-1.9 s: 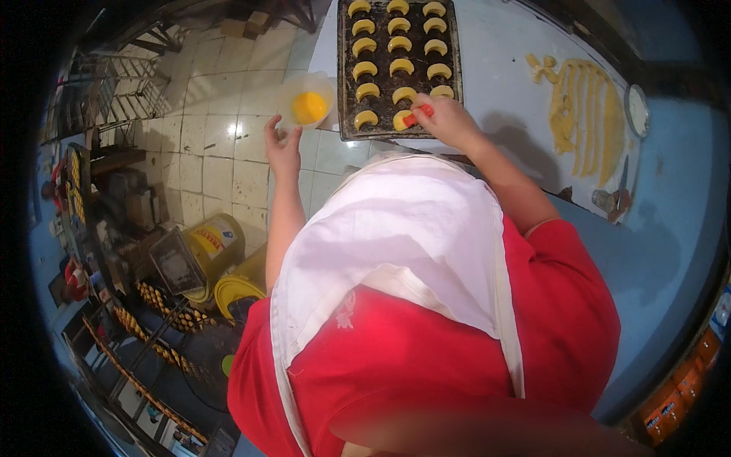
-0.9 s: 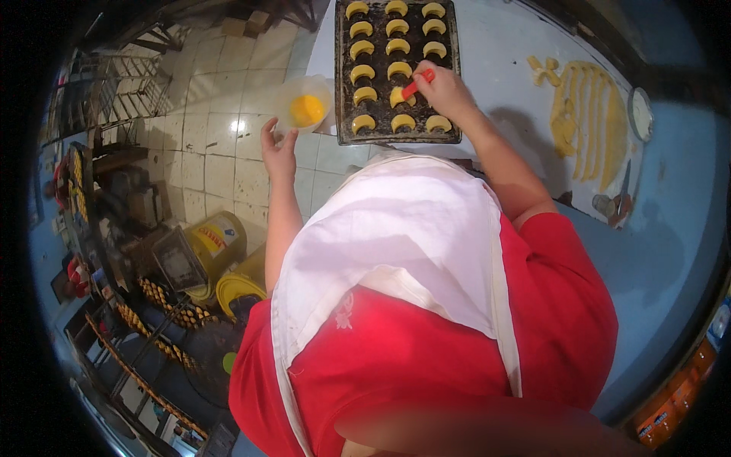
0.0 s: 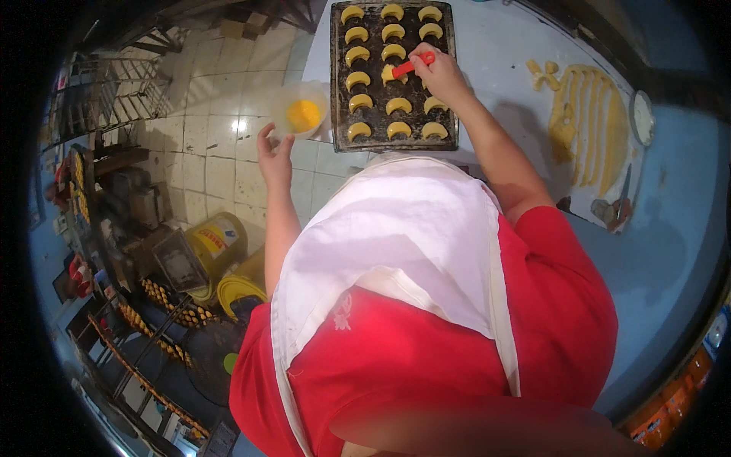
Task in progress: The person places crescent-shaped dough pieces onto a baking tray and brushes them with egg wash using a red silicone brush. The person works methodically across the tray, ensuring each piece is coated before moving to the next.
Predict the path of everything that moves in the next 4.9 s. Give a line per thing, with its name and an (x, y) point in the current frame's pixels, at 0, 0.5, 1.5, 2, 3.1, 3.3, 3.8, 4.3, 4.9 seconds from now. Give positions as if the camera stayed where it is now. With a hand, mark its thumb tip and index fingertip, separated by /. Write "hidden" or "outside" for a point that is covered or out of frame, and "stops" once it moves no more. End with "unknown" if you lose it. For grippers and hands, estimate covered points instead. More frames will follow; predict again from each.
red silicone pastry brush: (409, 66) (428, 60) (423, 34) (414, 15) (387, 7) (397, 7) (425, 5) (339, 81) (353, 91)
translucent plastic cup of egg wash: (299, 111) (300, 111) (300, 109) (299, 109) (298, 110) (300, 109) (299, 109) (325, 98) (318, 88)
left hand: (292, 136)/(275, 125) (291, 136)/(275, 125) (290, 136)/(274, 124) (290, 135)/(273, 124) (289, 135)/(273, 125) (289, 134)/(273, 123) (290, 136)/(273, 123) (317, 132)/(302, 109) (303, 126)/(281, 109)
right hand: (418, 55)/(420, 55) (422, 50)/(425, 49) (425, 23)/(427, 24) (408, 2)/(413, 5) outside outside outside (338, 75)/(342, 71) (365, 109)/(354, 97)

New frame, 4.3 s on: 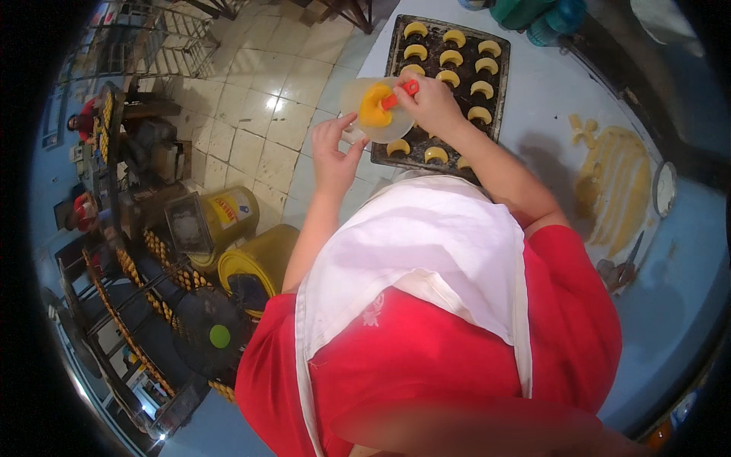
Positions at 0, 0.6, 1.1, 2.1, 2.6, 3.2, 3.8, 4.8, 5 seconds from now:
red silicone pastry brush: (395, 98) (411, 116) (446, 102) (505, 65) (526, 55) (491, 134) (495, 156) (491, 168) (507, 171)
translucent plastic cup of egg wash: (377, 110) (371, 98) (380, 89) (343, 104) (344, 106) (344, 105) (340, 109) stops
left hand: (362, 141)/(353, 115) (349, 131)/(331, 109) (360, 118)/(345, 97) (329, 127)/(314, 113) (329, 129)/(314, 116) (330, 127)/(317, 113) (328, 132)/(312, 118) stops
right hand: (395, 92)/(399, 88) (418, 136)/(412, 122) (473, 106)/(461, 102) (516, 53)/(518, 58) (529, 44)/(531, 48) (506, 120)/(509, 122) (507, 145)/(508, 147) (501, 165)/(503, 166) (512, 162)/(514, 165)

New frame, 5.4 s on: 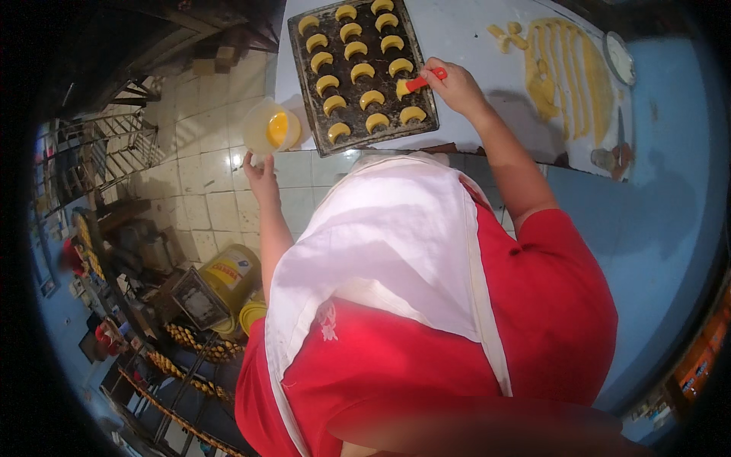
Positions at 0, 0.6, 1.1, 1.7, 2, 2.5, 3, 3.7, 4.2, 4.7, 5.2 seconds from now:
red silicone pastry brush: (421, 81) (425, 68) (444, 65) (415, 86) (425, 60) (430, 51) (424, 34) (403, 32) (407, 4) (413, 6) outside
right hand: (430, 67)/(434, 68) (431, 52)/(434, 56) (464, 50)/(456, 57) (438, 69)/(430, 75) (443, 46)/(436, 53) (433, 32)/(437, 38) (429, 21)/(430, 26) (410, 14)/(414, 18) outside outside outside

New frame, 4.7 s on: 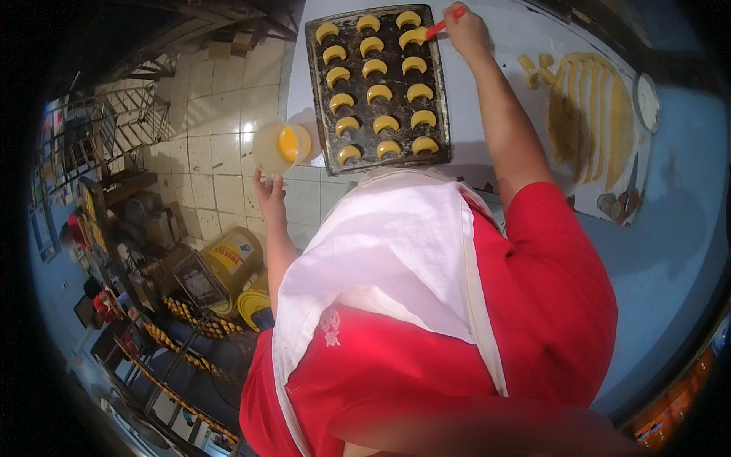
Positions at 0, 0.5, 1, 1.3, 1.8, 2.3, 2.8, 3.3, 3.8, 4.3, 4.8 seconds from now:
red silicone pastry brush: (441, 25) (421, 8) (319, 106) (310, 122) (315, 129) (329, 119) (418, 28) (428, 9) (443, 16) (423, 34) (439, 40)
translucent plastic cup of egg wash: (281, 146) (282, 147) (299, 127) (301, 129) (293, 123) (293, 119) (277, 132) (282, 151) stops
left hand: (279, 175)/(260, 167) (280, 176)/(261, 168) (292, 165)/(268, 141) (295, 164)/(272, 139) (288, 158)/(260, 138) (287, 154)/(263, 135) (272, 164)/(253, 154) (277, 179)/(260, 171) stops
right hand: (441, 7)/(447, 11) outside (316, 98)/(325, 93) (308, 127)/(311, 114) (331, 139)/(321, 130) (345, 135)/(341, 122) (447, 22)/(435, 26) outside (441, 3)/(444, 5) (424, 23)/(428, 23) (442, 30)/(443, 33)

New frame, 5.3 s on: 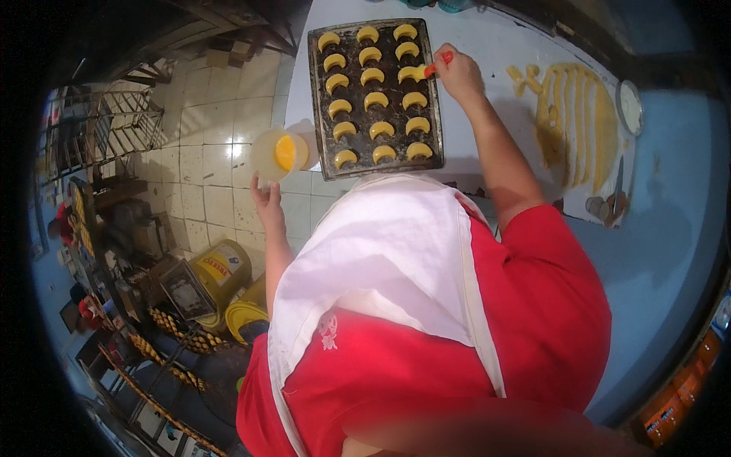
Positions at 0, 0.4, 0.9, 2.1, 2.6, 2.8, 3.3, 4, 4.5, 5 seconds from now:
red silicone pastry brush: (434, 67) (440, 73) (435, 94) (433, 146) (449, 145) (450, 147) (459, 110) (321, 197) (338, 263) (401, 338)
translucent plastic cup of egg wash: (279, 154) (280, 153) (280, 151) (280, 149) (280, 149) (280, 149) (287, 148) (297, 209) (323, 276) (387, 344)
left hand: (275, 182)/(257, 173) (276, 181)/(257, 171) (276, 178)/(258, 170) (277, 175)/(258, 166) (277, 175)/(259, 167) (277, 175)/(258, 167) (286, 177)/(264, 166) (305, 232)/(274, 213) (330, 290)/(300, 278) (398, 350)/(371, 350)
right hand: (431, 55)/(434, 57) (439, 63)/(442, 65) (437, 83)/(439, 84) (437, 140)/(439, 139) (449, 138)/(453, 139) (452, 134)/(456, 136) (471, 100)/(468, 103) (331, 184)/(333, 177) (341, 261)/(343, 251) (402, 339)/(400, 330)

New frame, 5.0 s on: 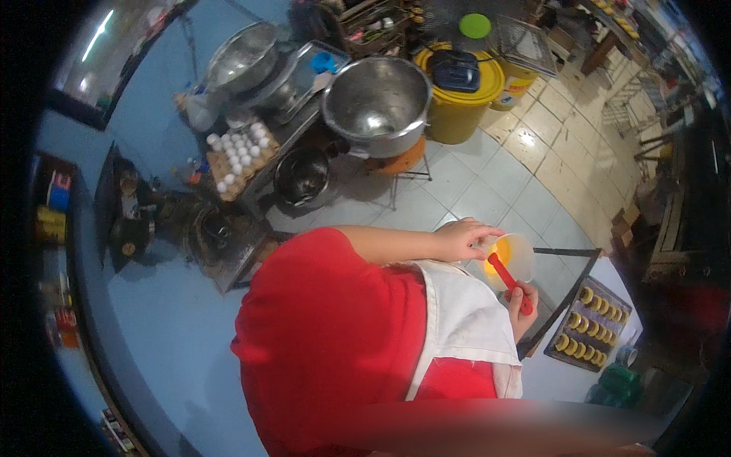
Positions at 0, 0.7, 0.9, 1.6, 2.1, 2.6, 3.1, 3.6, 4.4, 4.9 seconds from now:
red silicone pastry brush: (507, 279) (354, 194) (320, 181) (302, 164) (302, 141) (301, 127) (303, 135) (317, 163) (486, 356) (594, 338)
translucent plastic cup of egg wash: (507, 260) (354, 184) (326, 163) (303, 151) (305, 137) (302, 119) (306, 127) (338, 172) (493, 308) (583, 301)
left hand: (483, 260)/(503, 234) (335, 191)/(351, 162) (310, 173)/(320, 145) (291, 164)/(301, 137) (292, 150)/(301, 125) (290, 133)/(302, 109) (293, 139)/(306, 114) (312, 167)/(331, 147) (478, 288)/(507, 278) (577, 282)/(594, 276)
right hand: (518, 287)/(516, 285) (360, 195)/(367, 198) (322, 179)/(332, 182) (300, 160)/(315, 165) (301, 135)/(315, 143) (300, 121)/(309, 128) (304, 131)/(309, 134) (312, 167)/(319, 167) (475, 363)/(482, 359) (587, 345)/(590, 342)

